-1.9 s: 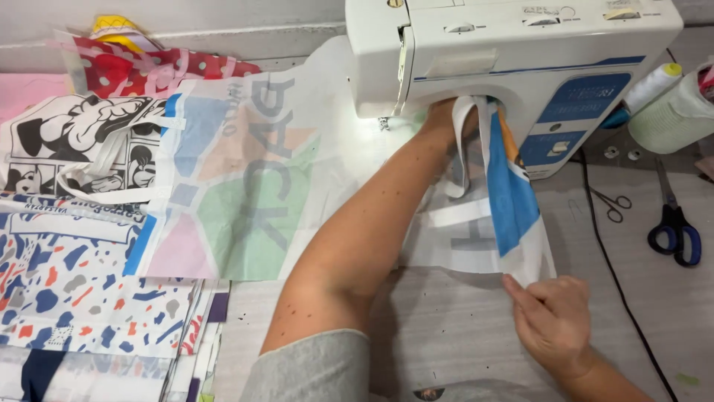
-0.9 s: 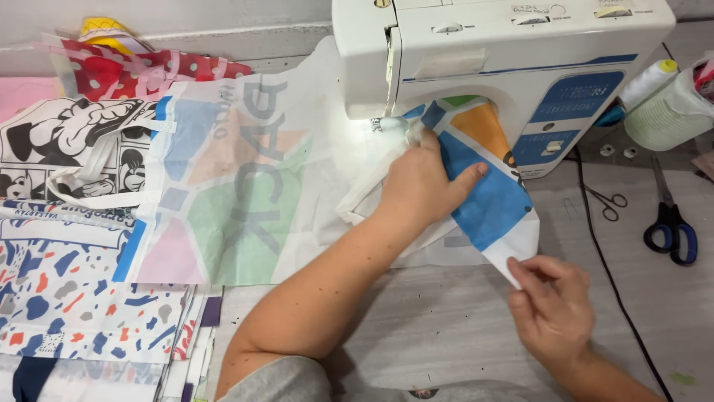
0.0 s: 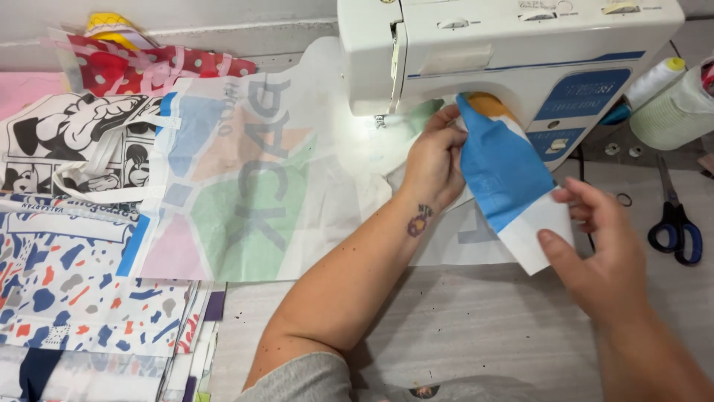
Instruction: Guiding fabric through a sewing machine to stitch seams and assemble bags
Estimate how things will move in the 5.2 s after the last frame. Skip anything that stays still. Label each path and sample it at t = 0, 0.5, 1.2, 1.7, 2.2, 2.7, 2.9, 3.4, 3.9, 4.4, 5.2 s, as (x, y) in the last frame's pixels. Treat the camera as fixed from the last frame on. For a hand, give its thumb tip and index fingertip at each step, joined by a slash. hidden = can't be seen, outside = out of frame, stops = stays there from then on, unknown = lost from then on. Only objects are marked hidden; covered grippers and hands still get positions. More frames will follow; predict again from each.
left hand: (461, 138)/(460, 109) (478, 113)/(481, 117) (440, 124)/(444, 121) (451, 104)/(448, 102) (511, 131)/(445, 94) (472, 126)/(446, 91) (476, 144)/(447, 107) (391, 210)/(388, 200) (369, 179)/(370, 162) (368, 179)/(370, 164) (397, 254)/(385, 229)
right hand: (543, 235)/(567, 185) (434, 296)/(418, 270) (527, 286)/(513, 283) (484, 213)/(503, 174) (487, 218)/(499, 181) (411, 267)/(399, 256) (428, 201)/(413, 200) (409, 189)/(410, 157) (392, 215)/(386, 191) (401, 269)/(403, 264) (407, 262)/(412, 267)

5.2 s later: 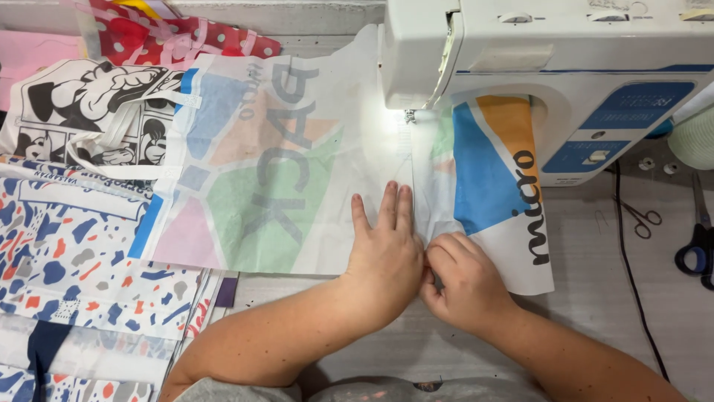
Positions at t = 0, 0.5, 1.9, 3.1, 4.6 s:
left hand: (421, 259)/(410, 231) (414, 273)/(400, 253) (394, 187)/(409, 152) stops
right hand: (431, 268)/(437, 274) (412, 258)/(413, 252) (391, 267)/(395, 269) (391, 258)/(395, 260) (398, 247)/(396, 250)

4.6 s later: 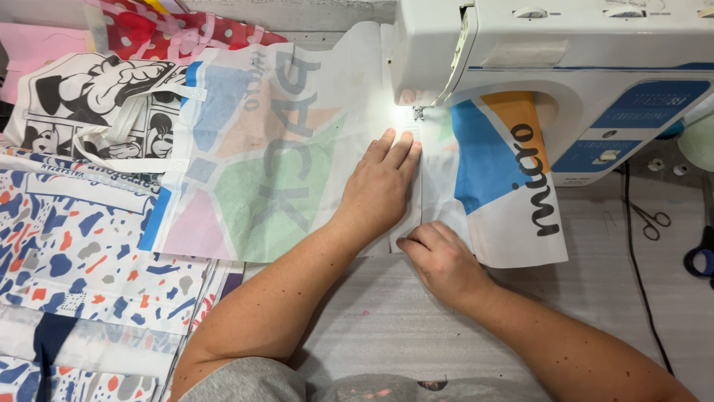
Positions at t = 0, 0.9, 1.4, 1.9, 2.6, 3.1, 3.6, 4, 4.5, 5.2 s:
white printed micro PACK bag fabric: (364, 156) (364, 153) (364, 151) (365, 148) (367, 147) (367, 143) (368, 142) (368, 140) (368, 139) (370, 134)
left hand: (402, 180)/(415, 146) (399, 177)/(416, 141) (400, 173)/(417, 146) (401, 171)/(418, 147) (399, 171)/(417, 144) (397, 169)/(416, 142) (393, 166)/(415, 139) (394, 163)/(414, 138) (394, 161)/(415, 136) (409, 162)/(415, 148)
right hand: (404, 245)/(403, 248) (406, 237)/(404, 242) (408, 235)/(406, 239) (408, 231)/(407, 237) (408, 232)/(407, 235) (402, 247)/(404, 244) (427, 254)/(420, 241) (417, 214)/(417, 247) (405, 216)/(398, 238) (407, 215)/(393, 232)

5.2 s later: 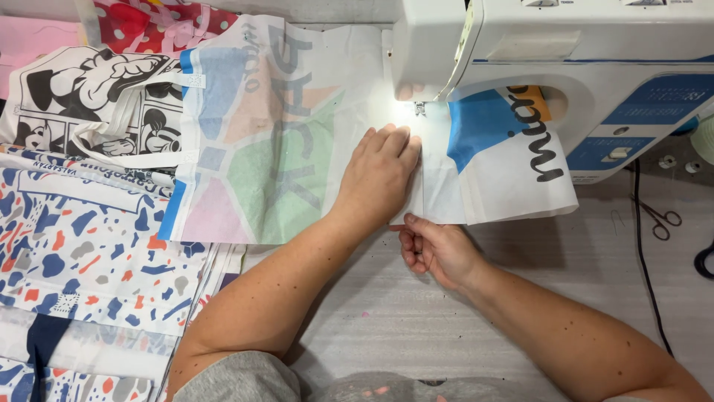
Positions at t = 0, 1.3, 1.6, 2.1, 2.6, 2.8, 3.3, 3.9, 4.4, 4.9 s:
white printed micro PACK bag fabric: (370, 131) (371, 126) (372, 124) (371, 123) (371, 121) (371, 120) (371, 118) stops
left hand: (411, 159)/(416, 144) (411, 160)/(416, 140) (410, 158)/(416, 138) (408, 174)/(414, 154) (402, 166)/(416, 147) stops
right hand: (408, 213)/(394, 231) (412, 202)/(410, 218) (412, 201)/(411, 217) (411, 197)/(411, 210) (412, 196)/(411, 213) (413, 196)/(412, 213) (416, 193)/(413, 211) (419, 190)/(415, 204) (418, 187)/(415, 199) (396, 236)/(398, 237)

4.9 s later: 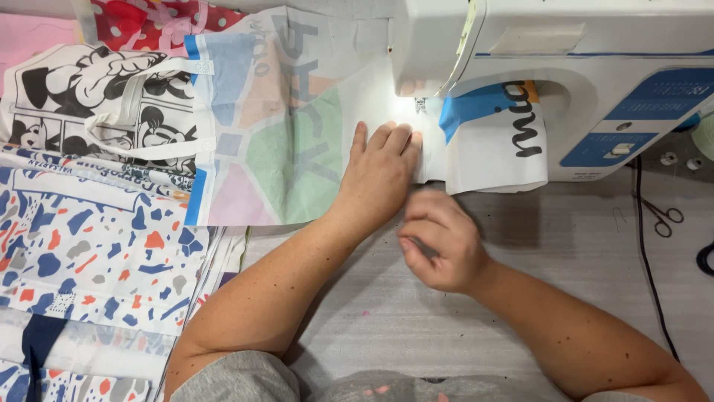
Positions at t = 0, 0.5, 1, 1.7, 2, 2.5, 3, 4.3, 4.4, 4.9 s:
right hand: (397, 232)/(399, 233) (427, 198)/(452, 141) (422, 203)/(429, 177) (438, 177)/(441, 128) (429, 182)/(444, 142) (435, 184)/(443, 151) (434, 184)/(441, 148) (438, 184)/(441, 142) stops

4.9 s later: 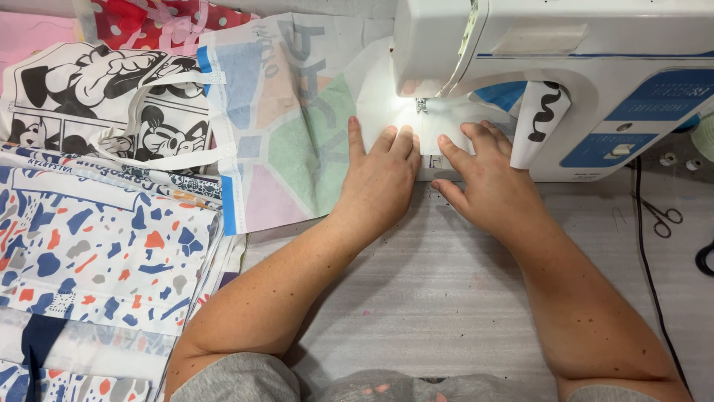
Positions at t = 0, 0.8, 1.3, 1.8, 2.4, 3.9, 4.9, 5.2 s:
white printed micro PACK bag fabric: (371, 96) (372, 93) (371, 92) (372, 90) (372, 90) (371, 87) (372, 79) (373, 77)
left hand: (403, 172)/(415, 140) (411, 182)/(414, 134) (409, 177)/(412, 139) (409, 177)/(411, 135) (409, 179)/(412, 130) (406, 183)/(411, 123) (410, 178)/(413, 115) (416, 165)/(411, 116)
right hand: (439, 183)/(443, 141) (438, 178)/(445, 138) (440, 179)/(449, 137) (440, 181)/(450, 135) (440, 180)/(450, 132) (439, 177)/(448, 127) (420, 185)/(448, 123) (425, 186)/(450, 123)

